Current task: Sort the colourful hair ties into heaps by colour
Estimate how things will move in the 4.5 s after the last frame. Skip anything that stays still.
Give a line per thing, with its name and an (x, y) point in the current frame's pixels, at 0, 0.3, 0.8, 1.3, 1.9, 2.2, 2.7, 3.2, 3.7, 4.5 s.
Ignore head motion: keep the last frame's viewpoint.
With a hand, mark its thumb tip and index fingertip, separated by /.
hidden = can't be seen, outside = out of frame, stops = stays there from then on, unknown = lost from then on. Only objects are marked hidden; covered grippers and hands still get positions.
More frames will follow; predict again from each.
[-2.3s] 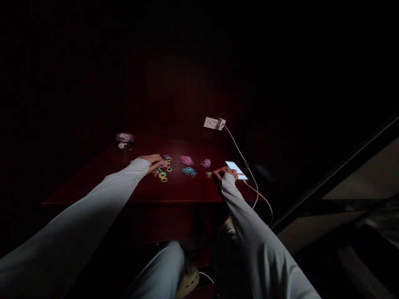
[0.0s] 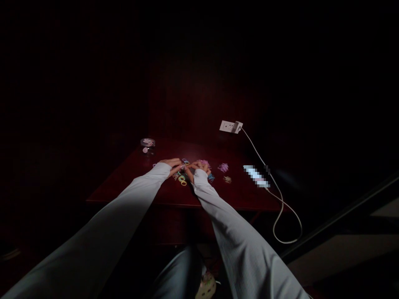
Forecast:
small tan hair tie: hidden (185, 169) (186, 169) (218, 168) hidden hidden hidden hidden hidden hidden
left hand: (182, 166)/(182, 168) (182, 166)/(181, 168) (182, 166)/(181, 168) (182, 166)/(180, 168) (180, 165)/(178, 168) (173, 154)/(172, 159) (169, 155)/(169, 162) (173, 159)/(170, 165) (181, 165)/(182, 166) (182, 166)/(181, 169)
right hand: (184, 167)/(185, 169) (184, 168)/(186, 170) (185, 168)/(186, 170) (222, 167)/(221, 170) (239, 173)/(236, 177) (206, 165)/(205, 165) (176, 175)/(179, 172) (177, 174)/(178, 176) (183, 168)/(184, 170) (184, 166)/(184, 168)

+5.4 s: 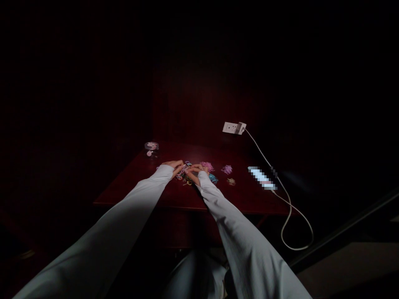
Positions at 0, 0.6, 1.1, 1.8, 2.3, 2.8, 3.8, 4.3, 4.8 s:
small tan hair tie: hidden hidden hidden (184, 184) (218, 168) (230, 178) hidden hidden hidden
small tan hair tie: hidden hidden hidden hidden hidden hidden (187, 170) (215, 171) (231, 180)
right hand: (186, 170)/(186, 172) (187, 169)/(186, 171) (182, 180)/(182, 177) (185, 184)/(187, 182) (221, 168)/(221, 171) (234, 176)/(235, 180) (187, 170)/(187, 171) (217, 171)/(216, 173) (236, 179)/(234, 180)

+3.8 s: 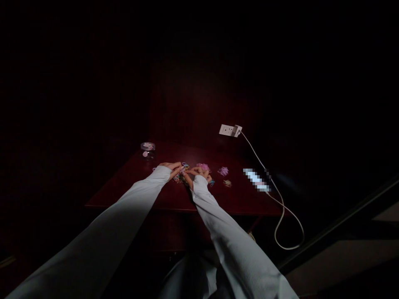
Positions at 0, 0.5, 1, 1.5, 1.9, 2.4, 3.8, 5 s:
small tan hair tie: (183, 171) (211, 173) (227, 181) hidden hidden hidden hidden hidden
right hand: (183, 171)/(184, 173) (213, 173)/(213, 174) (232, 180)/(230, 181) (185, 179)/(185, 176) (185, 181)/(183, 176) (183, 182)/(181, 177) (185, 178)/(186, 179) (183, 178)/(184, 178)

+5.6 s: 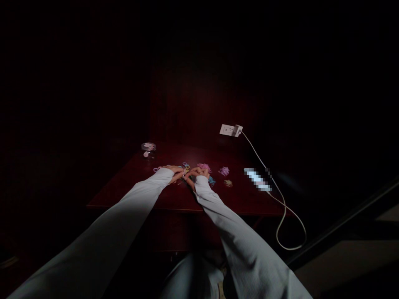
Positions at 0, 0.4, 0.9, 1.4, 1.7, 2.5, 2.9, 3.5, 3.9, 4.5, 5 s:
small tan hair tie: hidden (184, 175) (184, 175) (217, 169) (230, 180) hidden hidden hidden hidden hidden hidden
small tan hair tie: hidden hidden hidden hidden hidden (184, 174) (202, 171) (235, 182) hidden hidden hidden
right hand: (184, 176)/(185, 177) (184, 176)/(185, 176) (183, 175)/(184, 176) (220, 169)/(219, 171) (235, 180)/(235, 181) (182, 174)/(183, 173) (205, 172)/(204, 173) (238, 180)/(238, 184) (242, 182)/(240, 185) (237, 180)/(235, 182) (182, 185)/(183, 178)

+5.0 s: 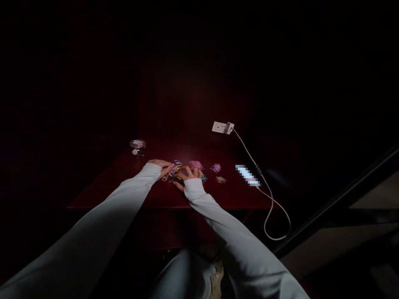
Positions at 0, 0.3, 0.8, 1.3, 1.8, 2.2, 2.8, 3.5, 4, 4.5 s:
small tan hair tie: hidden (172, 179) (202, 174) (221, 178) hidden hidden hidden hidden hidden hidden
right hand: (174, 182)/(174, 176) (171, 179)/(174, 177) (203, 173)/(205, 174) (224, 176)/(224, 179) (174, 179)/(175, 174) (176, 175)/(177, 174) (177, 173)/(177, 173) (175, 175)/(175, 176) (176, 171)/(177, 172) (181, 167)/(180, 169)

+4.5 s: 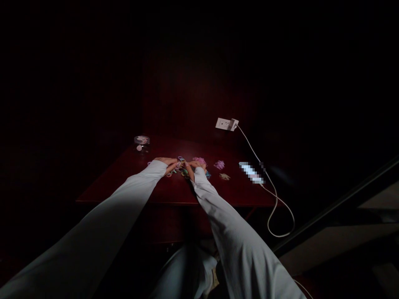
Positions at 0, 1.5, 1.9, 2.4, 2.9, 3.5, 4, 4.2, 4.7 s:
left hand: (177, 163)/(177, 165) (176, 159)/(173, 163) (169, 151)/(167, 158) (163, 149)/(165, 153) (165, 149)/(166, 155) (170, 155)/(168, 161) (177, 162)/(178, 165) stops
right hand: (185, 164)/(183, 165) (209, 174)/(208, 169) (188, 173)/(187, 167) (182, 168)/(184, 168) (180, 170)/(181, 170) (181, 165)/(183, 168) (182, 165)/(183, 167) (182, 164)/(183, 166) (179, 165)/(180, 167)

